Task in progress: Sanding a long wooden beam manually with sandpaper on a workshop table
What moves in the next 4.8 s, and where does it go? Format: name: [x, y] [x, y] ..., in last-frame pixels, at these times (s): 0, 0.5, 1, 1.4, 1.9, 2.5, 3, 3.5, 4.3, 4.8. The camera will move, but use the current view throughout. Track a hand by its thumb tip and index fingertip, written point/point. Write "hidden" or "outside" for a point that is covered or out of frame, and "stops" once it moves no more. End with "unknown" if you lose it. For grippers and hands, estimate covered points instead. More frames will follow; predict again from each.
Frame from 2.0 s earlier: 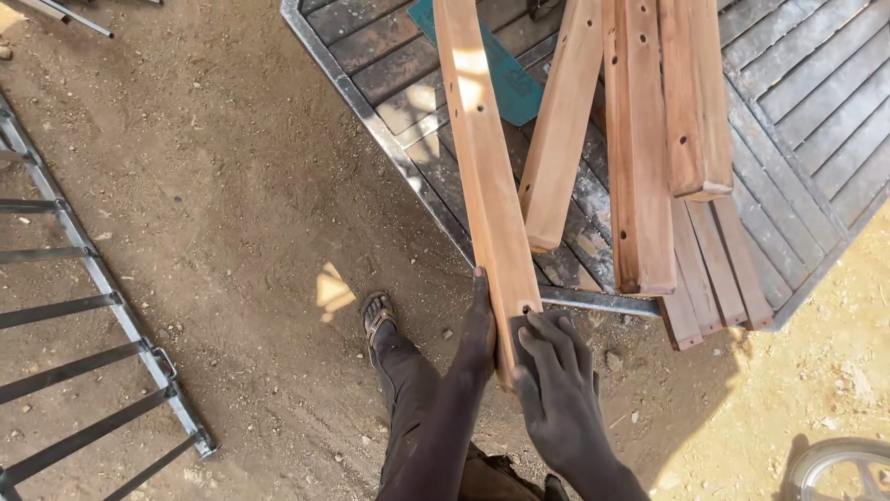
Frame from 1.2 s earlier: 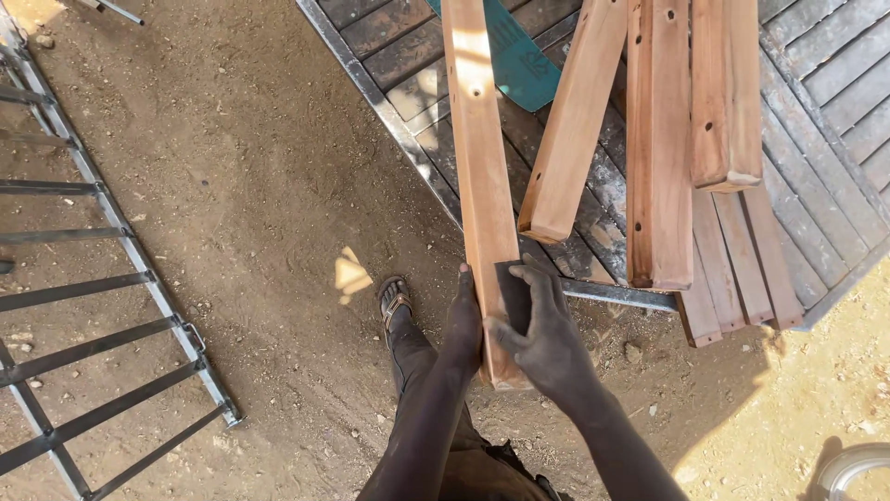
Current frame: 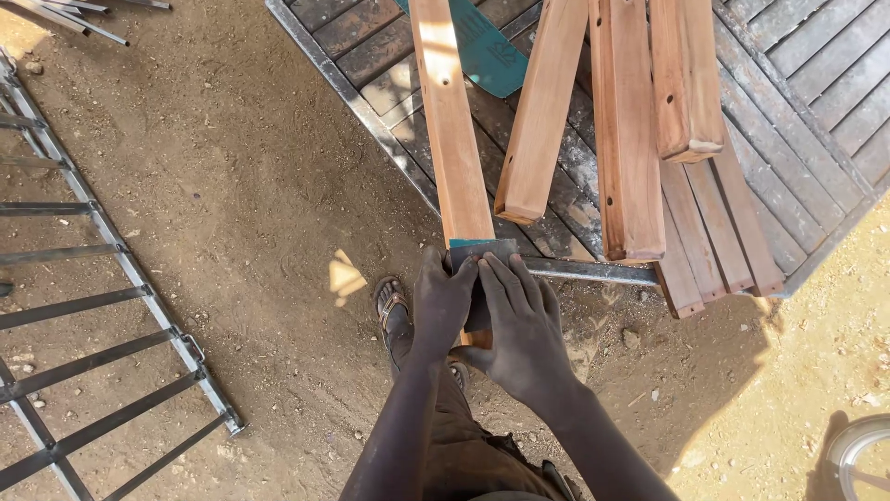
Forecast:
folded dark sandpaper with teal backing: [481, 271] [477, 281] stops
left hand: [472, 257]/[454, 273] [445, 258]/[449, 282] [447, 242]/[457, 248] [459, 228]/[478, 256] [459, 237]/[497, 252] [448, 244]/[505, 249] stops
right hand: [455, 353]/[481, 267] [473, 324]/[470, 259] [441, 321]/[462, 266] [455, 313]/[461, 264] stops

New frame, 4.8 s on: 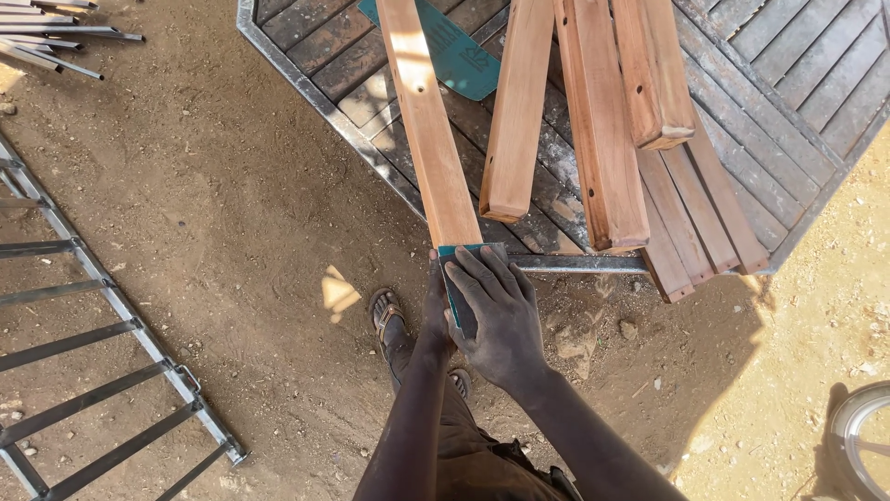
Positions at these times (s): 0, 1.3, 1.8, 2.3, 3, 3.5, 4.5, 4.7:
folded dark sandpaper with teal backing: [464, 285] [461, 288] [469, 302] [459, 282] [451, 302] [446, 299] [439, 279] [430, 189]
long curved wooden beam with drilled holes: [437, 163] [432, 167] [430, 166] [427, 173] [423, 169] [425, 168] [422, 165] [424, 142]
left hand: [429, 251]/[488, 248] [426, 252]/[473, 255] [415, 241]/[469, 243] [412, 251]/[459, 254] [420, 241]/[450, 253] [416, 236]/[459, 244] [411, 245]/[465, 248] [418, 238]/[468, 240]
right hand: [447, 315]/[445, 266] [446, 314]/[441, 277] [474, 331]/[455, 293] [460, 311]/[449, 262] [483, 299]/[464, 280] [428, 367]/[449, 276] [425, 308]/[426, 259] [414, 212]/[418, 176]

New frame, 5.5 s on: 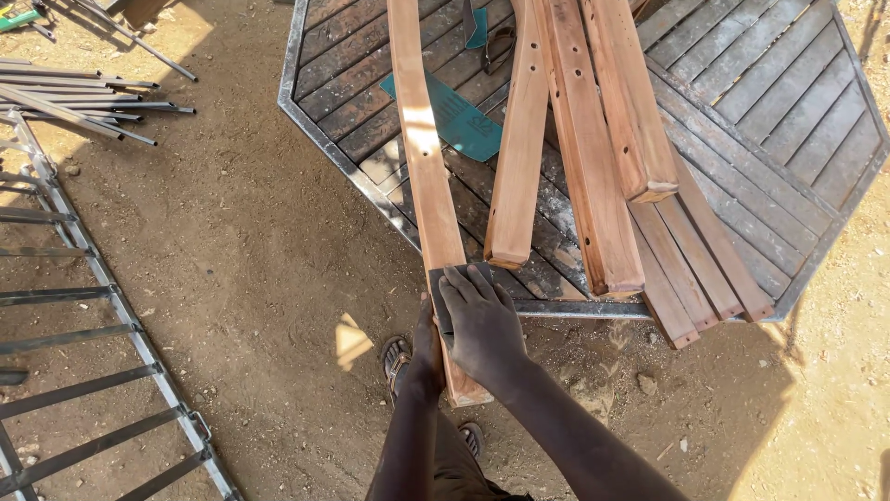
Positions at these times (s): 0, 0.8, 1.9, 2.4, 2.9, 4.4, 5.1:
folded dark sandpaper with teal backing: [448, 295] [449, 301] [450, 314] [476, 370] [451, 259] [452, 243] [438, 200]
long curved wooden beam with drilled holes: [435, 218] [434, 219] [436, 232] [434, 223] [428, 216] [432, 215] [436, 241]
left hand: [429, 291]/[467, 286] [409, 298]/[444, 298] [430, 301]/[476, 306] [422, 299]/[467, 300] [406, 224]/[449, 237] stops
right hand: [436, 324]/[442, 284] [438, 325]/[442, 285] [439, 336]/[443, 297] [488, 406]/[460, 351] [429, 287]/[424, 256] [451, 273]/[426, 240] [437, 232]/[411, 200]

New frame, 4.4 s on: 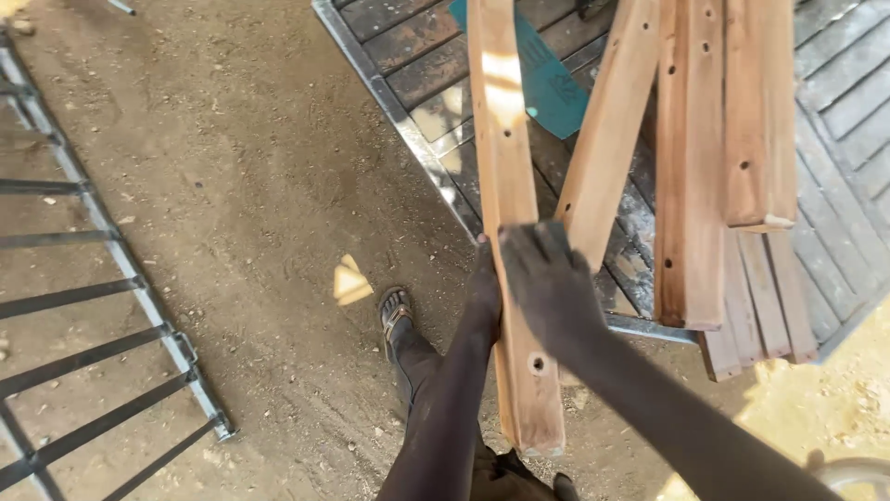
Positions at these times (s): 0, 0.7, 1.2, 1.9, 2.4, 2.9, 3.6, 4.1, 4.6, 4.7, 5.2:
folded dark sandpaper with teal backing: [528, 248] [519, 189] [508, 188] [532, 287] [574, 382] [668, 496] [614, 485] outside [584, 500] outside outside
long curved wooden beam with drilled holes: [510, 209] [511, 242] [505, 234] [511, 235] [534, 293] [533, 317] [537, 332] stops
left hand: [493, 216]/[517, 247] [494, 223]/[524, 244] [492, 225]/[522, 251] [488, 356]/[521, 354] [503, 366]/[545, 378] [565, 439]/[512, 400] [574, 459]/[557, 470] [568, 493]/[544, 488] outside outside outside
right hand: [521, 281]/[498, 237] [508, 227]/[486, 182] [501, 219]/[481, 194] [491, 322]/[500, 289] [544, 415]/[547, 377] outside/[689, 457] [650, 479]/[650, 464] outside/[601, 476] outside outside outside

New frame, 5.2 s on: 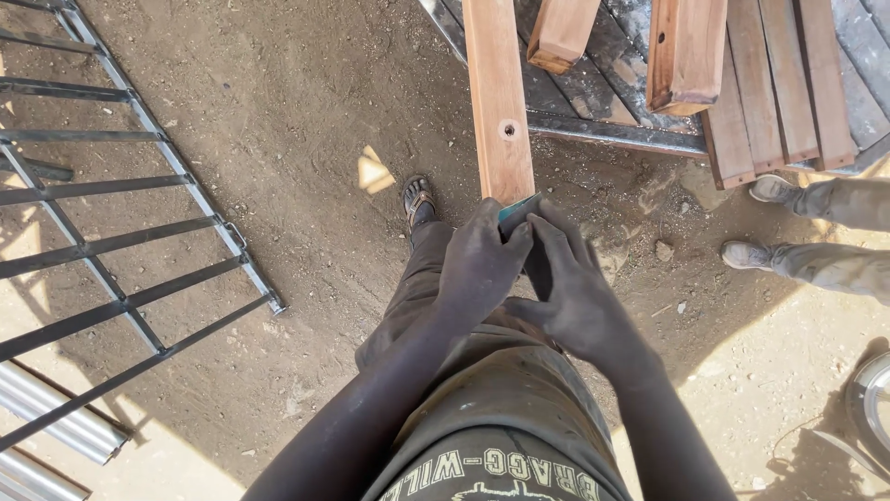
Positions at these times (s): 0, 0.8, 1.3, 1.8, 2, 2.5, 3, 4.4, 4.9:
folded dark sandpaper with teal backing: [526, 237] [509, 208] [500, 231] [494, 223] [491, 188] [497, 201] [502, 218] [503, 130] [521, 208]
long curved wooden beam with drilled holes: [498, 78] [495, 76] [488, 73] [489, 59] [492, 59] [494, 63] [489, 48] [483, 17] [495, 18]
left hand: [522, 227]/[505, 233] [491, 164]/[482, 180] [475, 127]/[512, 159] [487, 103]/[528, 126] [487, 107]/[525, 137] [490, 96]/[531, 131] [476, 101]/[504, 132] [464, 129]/[510, 161] [468, 134]/[508, 160]
right hand: [494, 296]/[531, 216] [518, 246]/[519, 201] [513, 264]/[499, 198] [522, 235]/[492, 191] [513, 217]/[488, 174] [528, 234]/[497, 185] [507, 232]/[498, 182] [506, 162]/[495, 124] [525, 229]/[510, 178]

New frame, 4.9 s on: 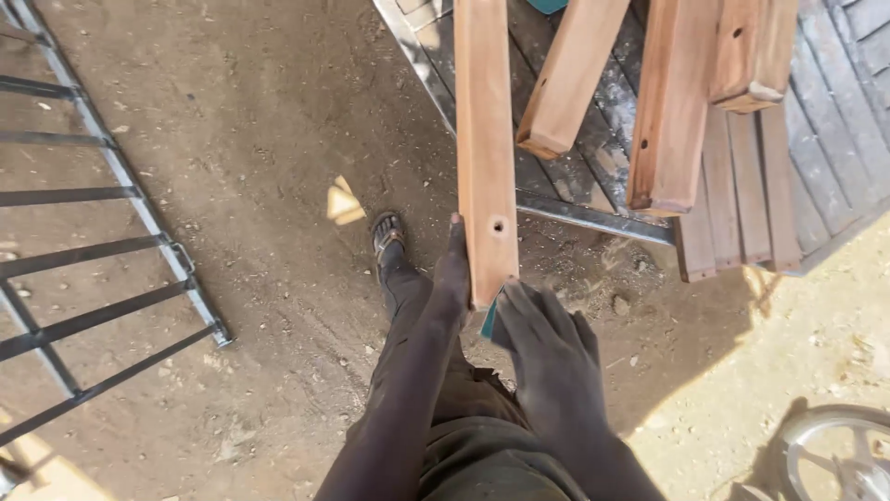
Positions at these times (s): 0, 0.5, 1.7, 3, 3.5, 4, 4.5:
folded dark sandpaper with teal backing: [501, 323] [493, 270] [590, 268] [512, 275] [506, 221] [496, 188] [490, 193]
left hand: [448, 223]/[485, 244] [452, 216]/[478, 229] [453, 223]/[481, 223] [456, 212]/[494, 220] [451, 210]/[490, 217] [451, 213]/[495, 224] [455, 201]/[496, 225]
right hand: [504, 343]/[492, 292] [498, 311]/[490, 258] [596, 255]/[597, 236] [493, 245]/[525, 234] [487, 199]/[518, 187] [479, 171]/[510, 162] [462, 178]/[513, 150]

